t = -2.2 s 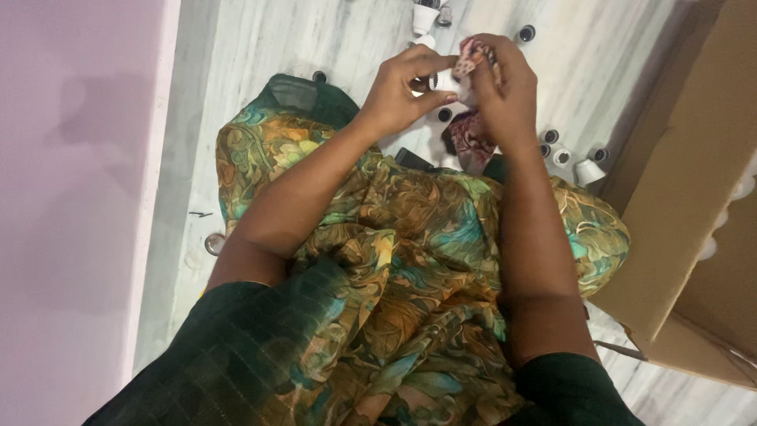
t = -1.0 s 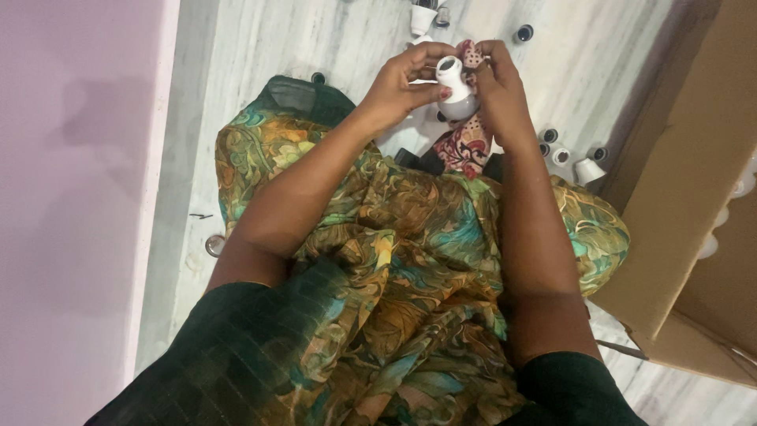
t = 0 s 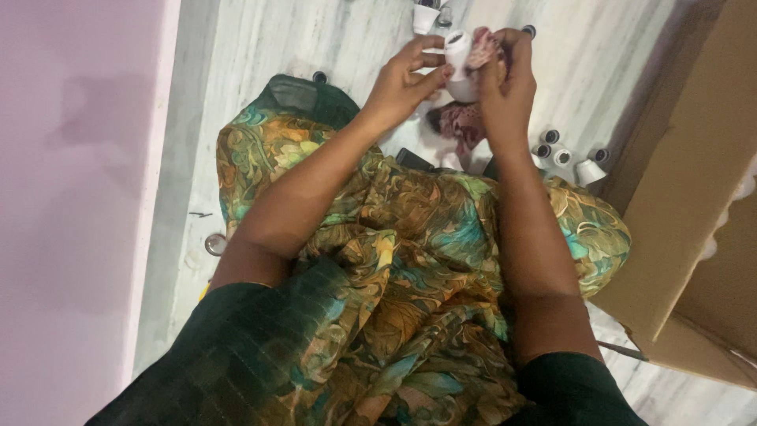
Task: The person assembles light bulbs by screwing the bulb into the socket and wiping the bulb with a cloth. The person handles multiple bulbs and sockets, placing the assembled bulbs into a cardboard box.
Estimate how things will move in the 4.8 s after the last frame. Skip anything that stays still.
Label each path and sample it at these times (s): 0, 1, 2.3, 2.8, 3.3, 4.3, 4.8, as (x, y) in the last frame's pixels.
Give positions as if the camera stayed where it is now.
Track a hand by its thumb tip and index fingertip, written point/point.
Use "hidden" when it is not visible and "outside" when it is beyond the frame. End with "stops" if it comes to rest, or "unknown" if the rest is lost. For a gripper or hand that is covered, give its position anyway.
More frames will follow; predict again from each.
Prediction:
pink and red patterned cloth: (470, 104) (466, 118) (462, 112) (475, 118) (456, 83) (477, 114) (454, 112)
white light bulb with dome: (461, 69) (456, 84) (449, 72) (467, 69) (441, 60) (481, 64) (445, 57)
left hand: (444, 76)/(444, 43) (453, 93)/(455, 57) (443, 73)/(445, 48) (450, 80)/(452, 42) (443, 71)/(450, 34) (464, 89)/(459, 45) (455, 96)/(442, 17)
right hand: (490, 53)/(492, 43) (481, 62)/(478, 49) (436, 113)/(468, 39) (492, 63)/(488, 40) (435, 115)/(460, 47) (535, 43)/(490, 39) (469, 59)/(466, 65)

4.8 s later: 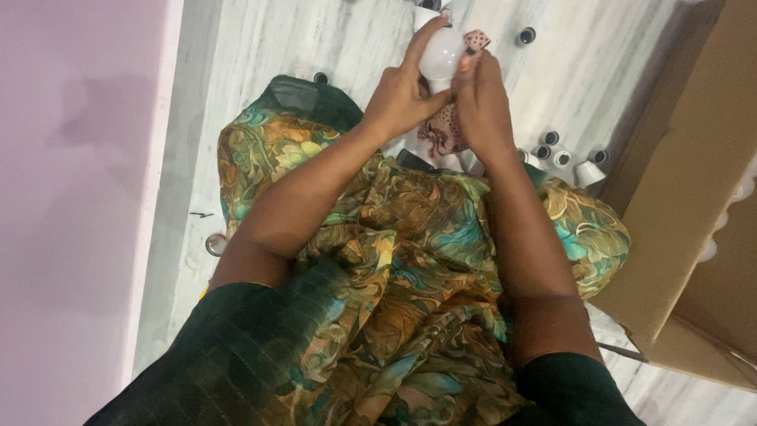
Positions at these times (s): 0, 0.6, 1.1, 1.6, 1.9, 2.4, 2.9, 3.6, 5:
pink and red patterned cloth: (451, 112) (561, 115) (718, 231) (707, 214) (688, 97) (532, 94) (457, 80) (461, 115) (447, 77)
frosted white bulb dome: hidden hidden hidden hidden (381, 15) (455, 71) (451, 71) (467, 80) (441, 56)
left hand: (452, 96)/(438, 19) (435, 59)/outside unknown
right hand: (465, 60)/(462, 66) (533, 78)/(566, 74) (754, 134)/outside outside (680, 95)/outside (547, 61)/(560, 37) (454, 86)/(468, 43) (503, 62)/(482, 40) (453, 86)/(447, 53)

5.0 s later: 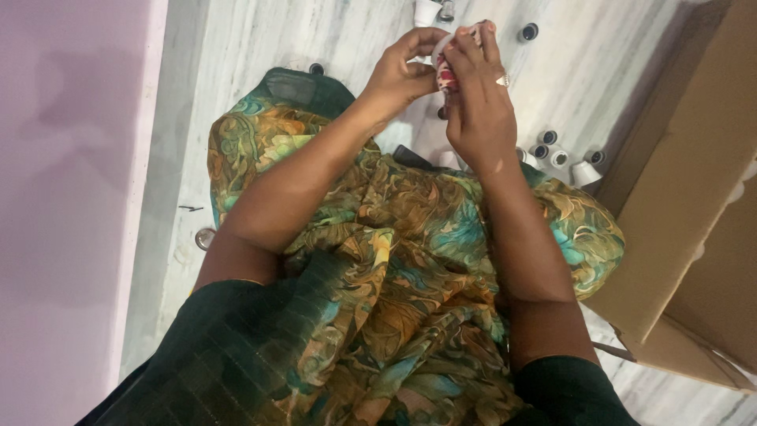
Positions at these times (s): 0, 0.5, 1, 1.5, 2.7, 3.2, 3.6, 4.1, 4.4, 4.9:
pink and red patterned cloth: (451, 73) (441, 81) (471, 134) (466, 122) (471, 121) (478, 101) (485, 81) (460, 107) (460, 117) (461, 111)
frosted white bulb dome: (444, 51) (459, 71) (475, 92) (468, 64) (458, 53) (455, 74) (447, 53) (436, 26) (448, 34) (441, 34)
left hand: (442, 79)/(446, 38) (450, 109)/(450, 24) (457, 123)/(454, 18) (455, 102)/(463, 34) (456, 81)/(446, 31) (463, 85)/(457, 46) (446, 55)/(447, 35) (427, 41)/(425, 3) (435, 57)/(438, 7) (438, 55)/(441, 2)
right hand: (457, 83)/(452, 48) (439, 90)/(447, 73) (512, 50)/(485, 51) (515, 49)/(476, 44) (460, 78)/(491, 47) (460, 77)/(475, 41) (457, 75)/(475, 60) (455, 66)/(461, 39) (454, 70)/(458, 48) (456, 74)/(462, 50)

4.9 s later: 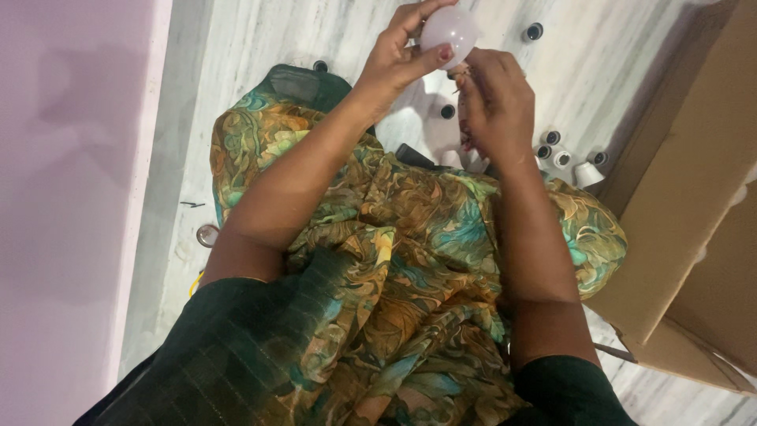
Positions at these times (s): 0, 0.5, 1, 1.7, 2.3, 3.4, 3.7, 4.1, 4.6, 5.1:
pink and red patterned cloth: (466, 112) (471, 113) (471, 106) (478, 106) (475, 106) (482, 122) (539, 100) (729, 204) (652, 140) (639, 124)
frosted white bulb dome: (448, 37) (456, 31) (453, 29) (468, 21) (450, 34) (440, 30) hidden hidden hidden hidden
left hand: (445, 57)/(448, 5) (446, 53)/outside (443, 50)/outside (434, 43)/(442, 2) (435, 40)/(447, 2) (427, 25)/outside (458, 72)/(451, 17) (449, 105)/(453, 78) (444, 169)/(474, 171) (446, 152)/(457, 152)
right hand: (463, 76)/(469, 52) (465, 73)/(471, 48) (468, 75)/(474, 49) (475, 71)/(483, 45) (468, 70)/(470, 48) (479, 79)/(490, 67) (546, 83)/(545, 80) (732, 158)/(732, 154) (691, 112)/(704, 101) (672, 86)/(689, 88)

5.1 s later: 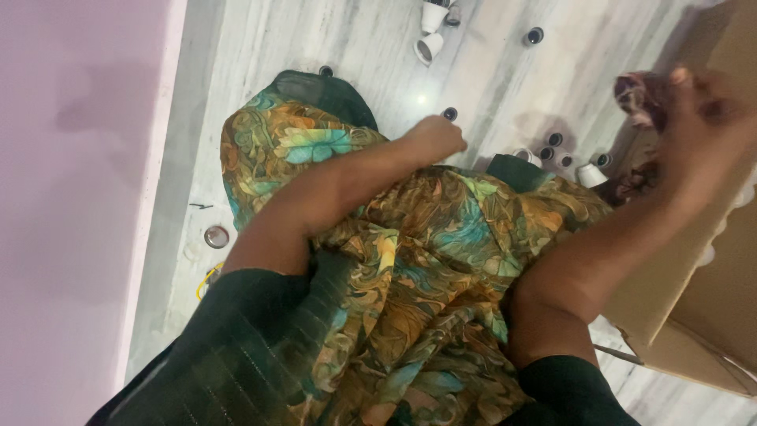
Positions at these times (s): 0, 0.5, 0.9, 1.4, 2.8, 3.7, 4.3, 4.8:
pink and red patterned cloth: (643, 116) (465, 41) (461, 122) (465, 112) (490, 102) (492, 120) (485, 79) (490, 88)
white plastic bulb housing: hidden hidden (452, 64) (450, 61) (439, 56) (445, 66) (441, 64) (449, 61)
left hand: (447, 147)/(459, 147) (442, 66)/(454, 66) (446, 64)/(461, 69) (462, 89)/(463, 64) (451, 58)/(432, 76) (463, 90)/(466, 40) (449, 51)/(440, 94) (458, 87)/(462, 45)
right hand: (677, 75)/(696, 77) (454, 70)/(459, 35) (486, 46)/(475, 40) (471, 54)/(481, 28) (505, 45)/(508, 26) (472, 83)/(473, 64) (467, 74)/(482, 56) (476, 67)/(502, 34)

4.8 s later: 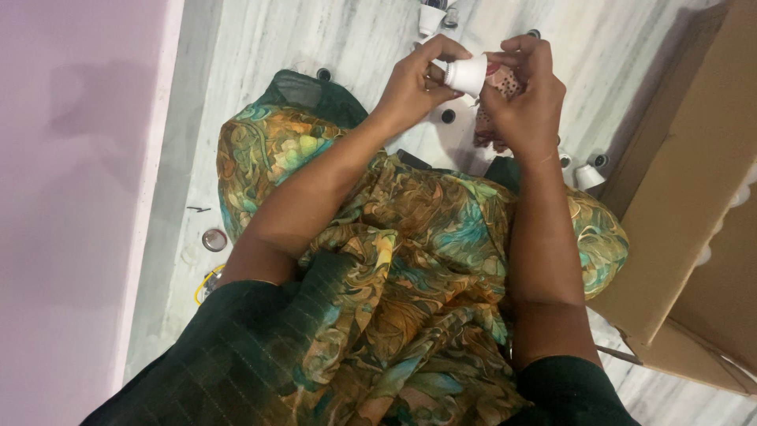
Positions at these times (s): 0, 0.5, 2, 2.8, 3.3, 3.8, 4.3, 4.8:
pink and red patterned cloth: (498, 97) (504, 76) (517, 98) (557, 117) (574, 125) (552, 102) (530, 79) (509, 149)
white plastic bulb housing: (467, 75) (472, 62) (511, 64) (534, 10) outside outside (494, 20) (426, 110)
left hand: (466, 95)/(470, 55) (464, 74)/(468, 61) (466, 76)/(465, 45) (462, 87)/(462, 71) (460, 89)/(460, 76) (464, 98)/(464, 82) (463, 84)/(468, 70) (470, 94)/(473, 86)

